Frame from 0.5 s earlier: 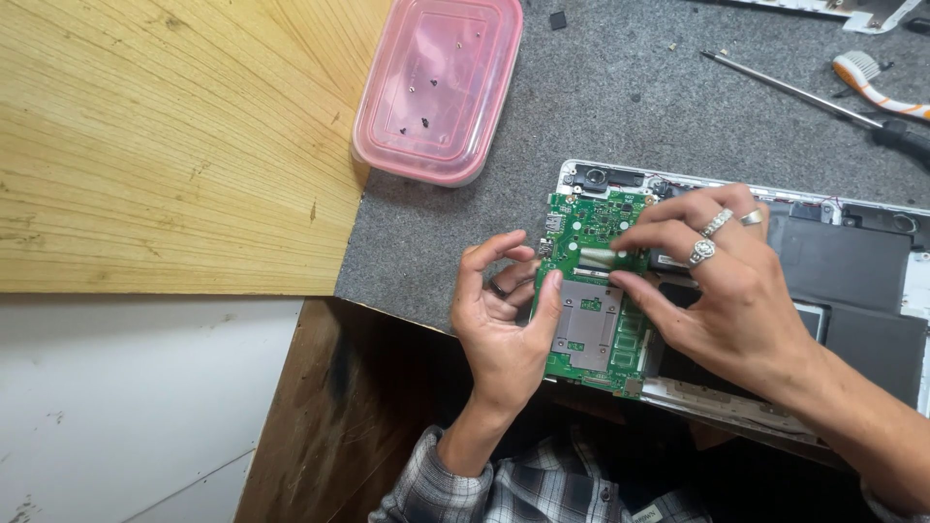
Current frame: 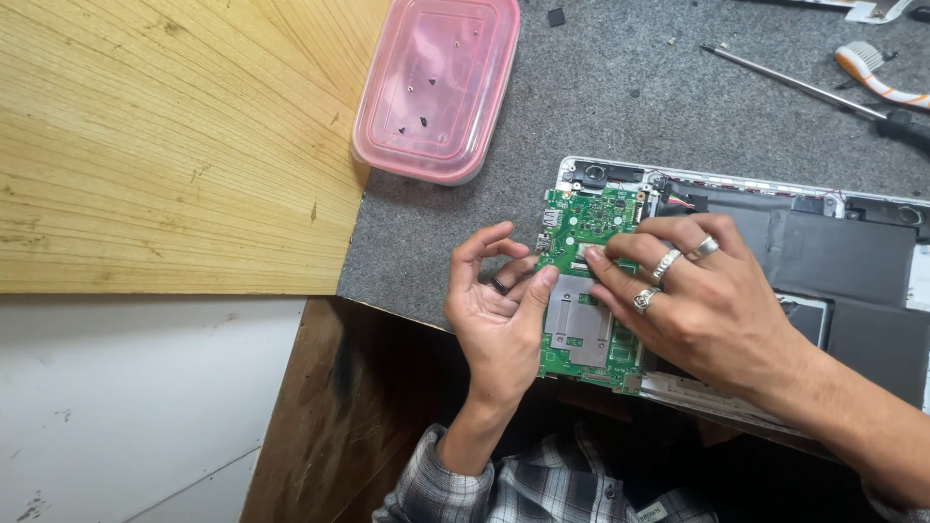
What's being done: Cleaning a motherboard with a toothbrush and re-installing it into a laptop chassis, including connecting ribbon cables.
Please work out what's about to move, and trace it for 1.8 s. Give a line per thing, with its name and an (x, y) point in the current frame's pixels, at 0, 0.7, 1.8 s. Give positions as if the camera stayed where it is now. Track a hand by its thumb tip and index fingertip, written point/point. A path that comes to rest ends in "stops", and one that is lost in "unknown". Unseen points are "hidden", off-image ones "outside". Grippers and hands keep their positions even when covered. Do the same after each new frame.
left hand: (553, 269)/(509, 229) (559, 260)/(528, 194) (597, 234)/(576, 172)
right hand: (591, 284)/(589, 256) (637, 261)/(644, 192) (607, 248)/(621, 197)

